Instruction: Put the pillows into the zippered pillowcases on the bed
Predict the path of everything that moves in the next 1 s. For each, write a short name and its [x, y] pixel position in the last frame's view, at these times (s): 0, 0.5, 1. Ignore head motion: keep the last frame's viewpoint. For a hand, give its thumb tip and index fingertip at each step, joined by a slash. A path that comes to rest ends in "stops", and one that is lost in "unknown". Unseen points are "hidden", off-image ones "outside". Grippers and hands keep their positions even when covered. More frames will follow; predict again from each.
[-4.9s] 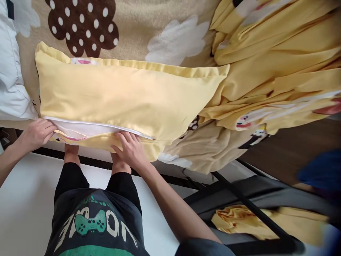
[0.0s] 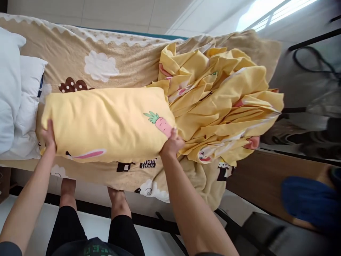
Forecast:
pillow in yellow carrot-print case: [109, 124] [98, 132] [100, 139]
left hand: [51, 120]/[51, 122] [63, 132]/[60, 118] [47, 108]/[43, 102]
right hand: [175, 129]/[163, 134] [132, 149]/[132, 143] [159, 128]/[159, 128]

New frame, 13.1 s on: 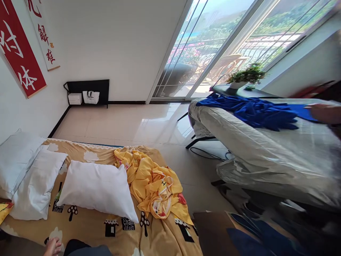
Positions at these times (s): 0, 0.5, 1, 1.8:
white pillow: [97, 188] [102, 181] [103, 175] [104, 177]

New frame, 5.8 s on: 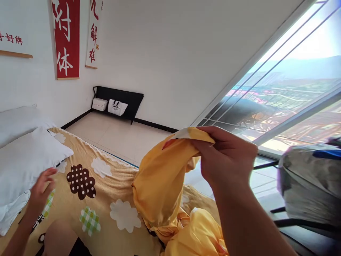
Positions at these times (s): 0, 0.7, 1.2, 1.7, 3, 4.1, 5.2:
yellow rabbit-print pillowcase: [163, 181] [110, 170] [120, 172] [119, 207] [134, 186] hidden [99, 200]
right hand: [190, 138]/[188, 134] [195, 136]/[193, 145] [196, 130]/[199, 139] [157, 128]/[154, 140] [208, 135]/[201, 137] unknown

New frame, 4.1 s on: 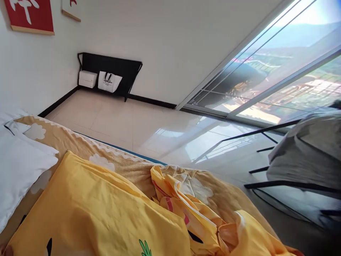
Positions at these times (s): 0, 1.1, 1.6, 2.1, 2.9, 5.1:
yellow rabbit-print pillowcase: hidden [101, 221] [101, 214] [106, 198] [104, 193] [100, 210]

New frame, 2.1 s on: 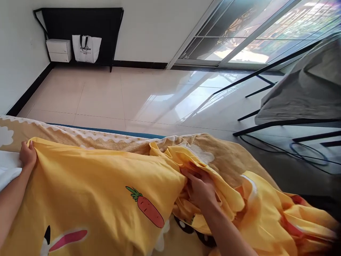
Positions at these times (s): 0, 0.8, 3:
yellow rabbit-print pillowcase: [96, 199] [97, 187] [95, 205]
left hand: [33, 142]/[30, 142] [40, 145]/[38, 145] outside

